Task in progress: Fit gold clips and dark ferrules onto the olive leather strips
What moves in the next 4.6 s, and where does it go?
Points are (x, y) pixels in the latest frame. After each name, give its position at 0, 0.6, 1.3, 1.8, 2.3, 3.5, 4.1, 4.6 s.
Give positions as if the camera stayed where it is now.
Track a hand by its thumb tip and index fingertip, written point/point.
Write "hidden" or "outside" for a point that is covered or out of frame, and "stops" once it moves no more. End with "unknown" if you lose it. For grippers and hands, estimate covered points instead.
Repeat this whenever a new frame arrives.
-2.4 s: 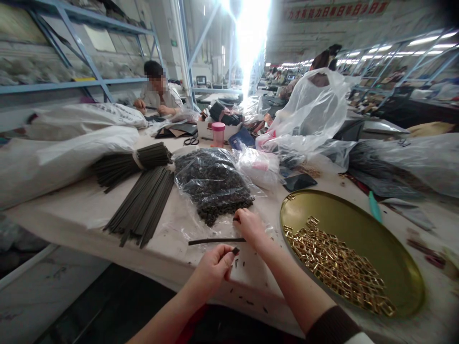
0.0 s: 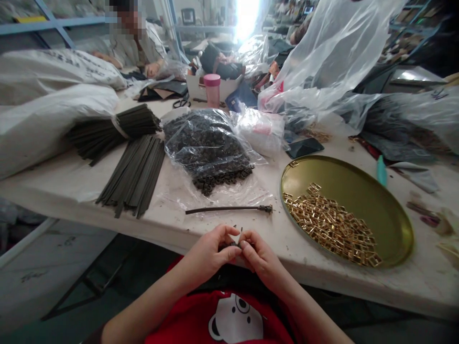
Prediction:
olive leather strip: (236, 246) (235, 249) (237, 250) (239, 252) (241, 252) hidden (224, 211) (224, 211)
olive leather strip: hidden hidden hidden hidden hidden (134, 189) (235, 221) (208, 228)
left hand: (237, 250)/(239, 238) (236, 250)/(237, 251) (232, 254)/(231, 252) (236, 254)/(236, 255) (243, 254)/(238, 254) (147, 173)/(142, 168) (197, 230)/(211, 213) (220, 219)/(226, 210)
right hand: (241, 242)/(240, 247) (241, 247)/(239, 248) (241, 244)/(243, 250) (246, 244)/(246, 250) (245, 250)/(243, 252) unknown

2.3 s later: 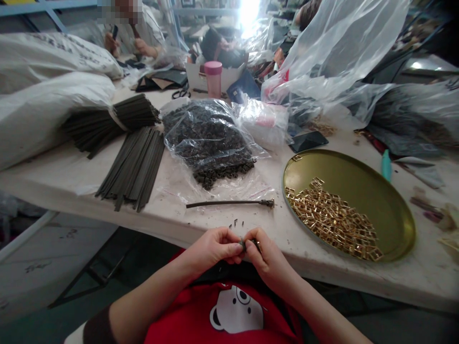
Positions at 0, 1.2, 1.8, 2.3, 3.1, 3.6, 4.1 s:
olive leather strip: (242, 246) hidden (226, 207) stops
olive leather strip: hidden (133, 182) (237, 215) (209, 222) (212, 224) (219, 236) (232, 223)
dark ferrule: hidden hidden hidden (234, 176) (244, 184) (256, 199) (253, 204)
left hand: (245, 248)/(239, 247) (147, 166)/(141, 161) (198, 224)/(212, 207) (222, 213)/(228, 204) (222, 202)/(232, 205) (239, 219)/(237, 227) (231, 227)/(232, 231)

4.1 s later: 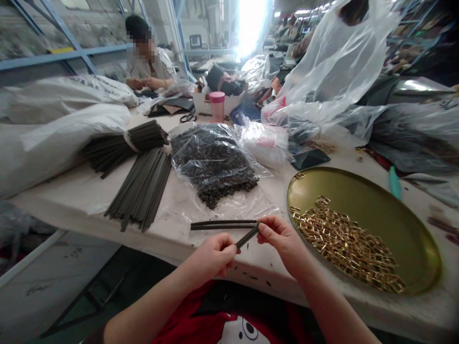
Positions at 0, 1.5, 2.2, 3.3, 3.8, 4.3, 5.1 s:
olive leather strip: (237, 247) (245, 258) (253, 253) (251, 299) (251, 311) (251, 331) (254, 279)
dark ferrule: (257, 226) (250, 257) (249, 253) hidden hidden hidden hidden
left hand: (236, 252)/(236, 255) (244, 258)/(242, 270) (247, 256)/(242, 271) (244, 299)/(243, 313) unknown
right hand: (259, 226)/(258, 226) (253, 255)/(254, 256) (255, 247)/(256, 254) (257, 305)/(249, 304) unknown

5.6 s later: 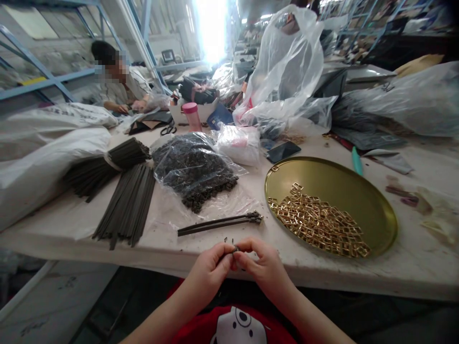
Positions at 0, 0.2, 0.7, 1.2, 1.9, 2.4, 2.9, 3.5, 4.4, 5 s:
olive leather strip: (234, 253) (235, 254) (234, 266) (224, 271) (215, 226) (212, 223) (221, 229) (218, 239) (217, 266) (219, 251)
gold clip: hidden hidden hidden hidden hidden hidden (252, 205) (227, 243) (229, 251) (239, 245)
left hand: (234, 255)/(238, 264) (233, 259)/(238, 268) (232, 270)/(235, 284) (221, 277)/(229, 282) (215, 230)/(217, 240) (211, 225)/(214, 236) (221, 233)/(222, 242) (223, 240)/(225, 242) (225, 268)/(230, 263) (217, 256)/(221, 268)
right hand: (236, 252)/(234, 255) (238, 251)/(235, 259) (240, 262)/(235, 269) (246, 266)/(252, 284) (228, 200)/(230, 208) (268, 189)/(269, 191) (253, 207)/(250, 207) (224, 243)/(228, 242) (228, 253)/(226, 244) (240, 244)/(237, 235)

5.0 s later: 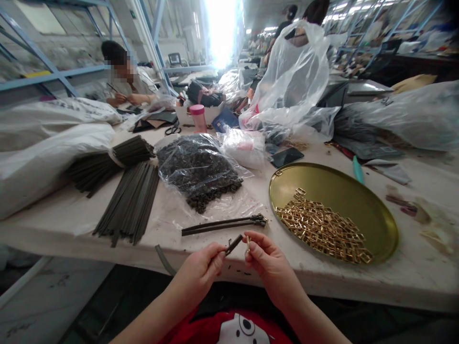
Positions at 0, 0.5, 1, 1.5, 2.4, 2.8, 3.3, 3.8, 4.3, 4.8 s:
olive leather strip: (227, 250) (237, 248) (247, 253) (248, 253) (236, 251) (235, 263) (236, 270) (239, 269) (235, 270) (231, 268)
gold clip: (248, 245) (242, 248) (243, 258) (243, 265) (235, 256) (234, 263) (236, 263) (240, 269) (241, 267) (236, 268)
left hand: (226, 256)/(229, 268) (240, 253)/(243, 256) (250, 259)/(245, 268) (250, 265)/(240, 271) (237, 259)/(232, 263) (237, 262)/(230, 267) (235, 266)/(233, 269) (238, 268)/(235, 273) (239, 273)/(241, 276) (234, 272)/(243, 273)
right hand: (249, 243)/(245, 235) (242, 247)/(241, 245) (248, 255)/(248, 258) (247, 251)/(247, 259) (239, 248)/(241, 255) (247, 263)/(236, 263) (239, 271)/(235, 270) (245, 269)/(244, 272) (244, 266)/(245, 262) (245, 276)/(234, 270)

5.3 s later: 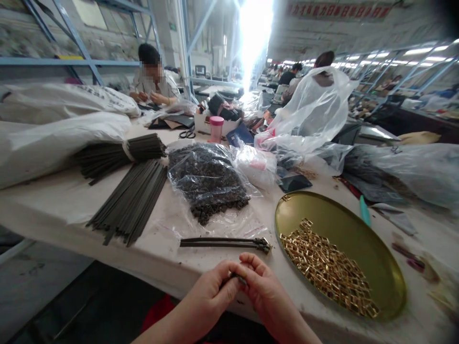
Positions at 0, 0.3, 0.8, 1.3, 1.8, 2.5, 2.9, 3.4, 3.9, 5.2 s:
olive leather strip: (236, 277) (225, 253) (222, 239) (215, 241) (214, 248) (212, 241) (219, 239) (224, 244) (219, 254) (225, 263)
gold clip: (242, 280) (232, 253) hidden hidden hidden hidden hidden hidden hidden hidden
dark ferrule: hidden hidden hidden (233, 217) (231, 219) (230, 228) (227, 236) (232, 244) (232, 252) (228, 263)
left hand: (242, 280)/(250, 280) (231, 253)/(235, 252) (223, 237)/(216, 248) (215, 242)/(209, 253) (215, 250)/(207, 260) (212, 242)/(207, 252) (217, 238)/(215, 246) (221, 246)/(219, 254) (221, 256)/(220, 263) (223, 263)/(230, 257)
right hand: (240, 266)/(241, 259) (231, 247)/(234, 243) (236, 209)/(237, 212) (239, 217)/(237, 218) (233, 217)/(232, 219) (232, 228)/(229, 227) (230, 233)/(233, 236) (235, 246)/(236, 242) (237, 251)/(232, 246) (240, 262)/(228, 262)

